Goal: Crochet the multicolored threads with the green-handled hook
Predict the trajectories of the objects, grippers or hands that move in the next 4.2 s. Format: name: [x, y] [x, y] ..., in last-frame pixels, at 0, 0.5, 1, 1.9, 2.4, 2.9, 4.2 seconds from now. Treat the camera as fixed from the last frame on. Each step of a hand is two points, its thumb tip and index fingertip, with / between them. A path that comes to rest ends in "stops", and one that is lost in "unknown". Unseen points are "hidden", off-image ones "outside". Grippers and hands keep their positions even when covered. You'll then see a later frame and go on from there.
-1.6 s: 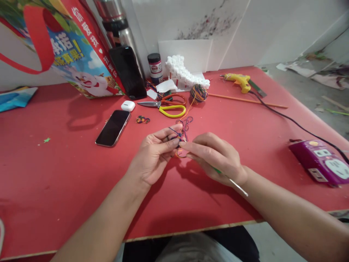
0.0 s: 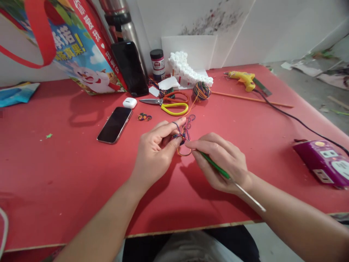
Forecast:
green-handled crochet hook: [218, 168] [241, 140] [232, 136] [219, 133] [224, 140] [220, 141] [217, 133]
multicolored thread crochet work: [181, 139] [186, 147] [187, 147] [185, 141] [187, 144] [186, 145] [187, 138]
left hand: [183, 137]/[193, 121] [188, 146]/[203, 130] [195, 145]/[199, 127] [190, 137]/[189, 119] [193, 142]/[193, 122] [192, 139]/[193, 117] [190, 137]/[189, 119]
right hand: [196, 152]/[183, 148] [206, 140]/[203, 147] [209, 138]/[205, 141] [204, 129]/[194, 131] [205, 136]/[190, 140] [212, 133]/[198, 133] [209, 125]/[196, 127]

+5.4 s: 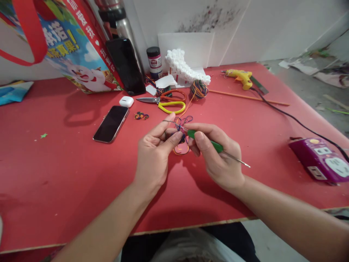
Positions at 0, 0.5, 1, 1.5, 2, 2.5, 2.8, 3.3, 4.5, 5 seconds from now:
green-handled crochet hook: [207, 142] [209, 139] [208, 140] [204, 142] [204, 142] [208, 145] [210, 144] [214, 141] [211, 131] [210, 132]
multicolored thread crochet work: [181, 134] [179, 133] [180, 135] [182, 137] [182, 138] [180, 140] [178, 140] [174, 140] [180, 139] [178, 136]
left hand: [192, 132]/[179, 117] [185, 124]/[179, 119] [189, 129]/[177, 118] [192, 135]/[179, 129] [195, 133]/[182, 130] [191, 136]/[180, 117] [188, 135]/[179, 115] [183, 137]/[177, 111] [188, 137]/[182, 116] [186, 131]/[179, 114]
right hand: [196, 132]/[185, 128] [198, 131]/[186, 126] [196, 132]/[184, 128] [192, 136]/[182, 129] [191, 137]/[182, 131] [194, 142]/[183, 132] [196, 143]/[187, 131] [199, 141]/[190, 133] [206, 123]/[194, 126] [203, 124]/[192, 126]

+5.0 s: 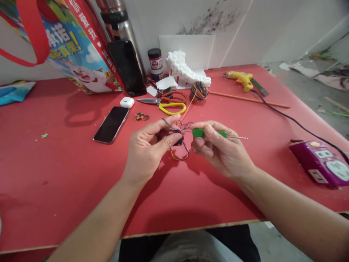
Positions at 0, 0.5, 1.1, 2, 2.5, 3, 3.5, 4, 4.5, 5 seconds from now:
green-handled crochet hook: [210, 134] [212, 140] [203, 148] [212, 138] [213, 139] [218, 137] [218, 136] [214, 136] stops
multicolored thread crochet work: [179, 138] [183, 142] [182, 140] [184, 154] [188, 158] [188, 159] [186, 156] [181, 150] stops
left hand: [186, 133]/[179, 116] [194, 137]/[183, 120] [196, 135]/[184, 126] [194, 151]/[196, 128] [193, 163]/[204, 134] [191, 162]/[203, 140] [189, 158]/[197, 139] [185, 151]/[191, 131] [184, 152]/[187, 127] [182, 150]/[186, 128]
right hand: [204, 126]/[192, 128] [199, 137]/[192, 131] [189, 145]/[182, 135] [199, 133]/[195, 143] [201, 134]/[198, 146] [203, 135]/[205, 143] [200, 134]/[203, 141] [193, 134]/[198, 142] [194, 133]/[198, 139] [195, 132]/[199, 140]

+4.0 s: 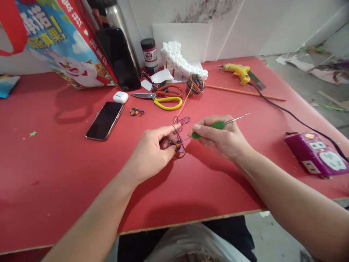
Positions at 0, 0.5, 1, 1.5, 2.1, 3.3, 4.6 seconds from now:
green-handled crochet hook: [209, 130] [208, 129] [209, 129] [211, 132] [196, 157] [217, 136] [209, 126]
multicolored thread crochet work: [177, 146] [177, 145] [176, 145] [176, 139] [173, 132] [176, 138] [176, 132]
left hand: [181, 146]/[187, 126] [179, 147]/[183, 122] [178, 146]/[182, 122] [185, 139]/[179, 123] [182, 132]/[176, 115] [175, 139]/[191, 124] [184, 133]/[182, 112]
right hand: [188, 129]/[194, 137] [189, 127]/[194, 134] [190, 126]/[194, 134] [193, 126]/[193, 138] [179, 149]/[171, 138] [193, 132]/[196, 144] [199, 119]/[191, 124]

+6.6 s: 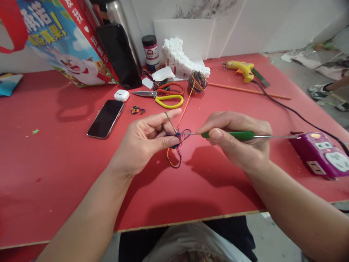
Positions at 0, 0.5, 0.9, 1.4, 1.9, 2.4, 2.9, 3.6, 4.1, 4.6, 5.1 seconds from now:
green-handled crochet hook: [229, 135] [231, 132] [222, 129] [209, 128] [207, 130] [209, 127] [207, 128] [214, 124] [212, 126] [212, 125] [210, 134]
multicolored thread crochet work: [176, 140] [176, 145] [178, 143] [179, 132] [179, 132] [178, 131] [177, 132] [179, 126] [181, 128] [178, 124] [179, 129]
left hand: [188, 141]/[184, 112] [187, 145]/[190, 119] [190, 141]/[190, 115] [191, 132]/[182, 111] [192, 132]/[179, 106] [191, 134]/[180, 110] [193, 140]/[181, 110] [178, 132]/[176, 111] [185, 129]/[175, 111] [179, 130]/[175, 111] [180, 128]/[174, 109]
right hand: [206, 129]/[199, 136] [211, 127]/[204, 135] [209, 122]/[201, 133] [198, 118]/[189, 122] [194, 124]/[184, 121] [197, 117]/[184, 122] [197, 119]/[184, 122] [203, 114]/[189, 118] [202, 118]/[189, 118] [202, 117]/[189, 118] [197, 129]/[185, 124]

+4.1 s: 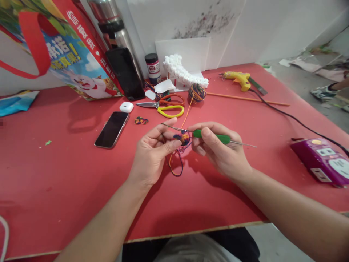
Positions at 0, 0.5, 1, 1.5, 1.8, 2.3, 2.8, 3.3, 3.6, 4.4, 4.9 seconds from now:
green-handled crochet hook: [212, 137] [212, 136] [210, 144] [210, 148] [209, 148] [208, 151] [204, 149] [203, 146] [201, 151] [202, 138] [215, 141]
multicolored thread crochet work: [183, 138] [180, 135] [181, 139] [180, 140] [178, 140] [176, 141] [176, 141] [179, 141] [176, 143] [178, 143] [186, 155]
left hand: [186, 140]/[177, 122] [181, 140]/[177, 123] [182, 139]/[176, 121] [181, 138]/[175, 121] [181, 138]/[175, 120] [189, 142]/[178, 122] [184, 139]/[174, 121] [184, 139]/[176, 121] [183, 139]/[175, 121] [186, 144]/[179, 122] [195, 158]/[193, 128]
right hand: [201, 129]/[189, 130] [201, 129]/[190, 129] [197, 140]/[186, 135] [195, 144]/[185, 137] [193, 145]/[184, 139] [191, 149]/[181, 140] [195, 146]/[181, 139] [194, 145]/[183, 135] [192, 149]/[179, 140] [199, 132]/[186, 133] [204, 130]/[202, 147]

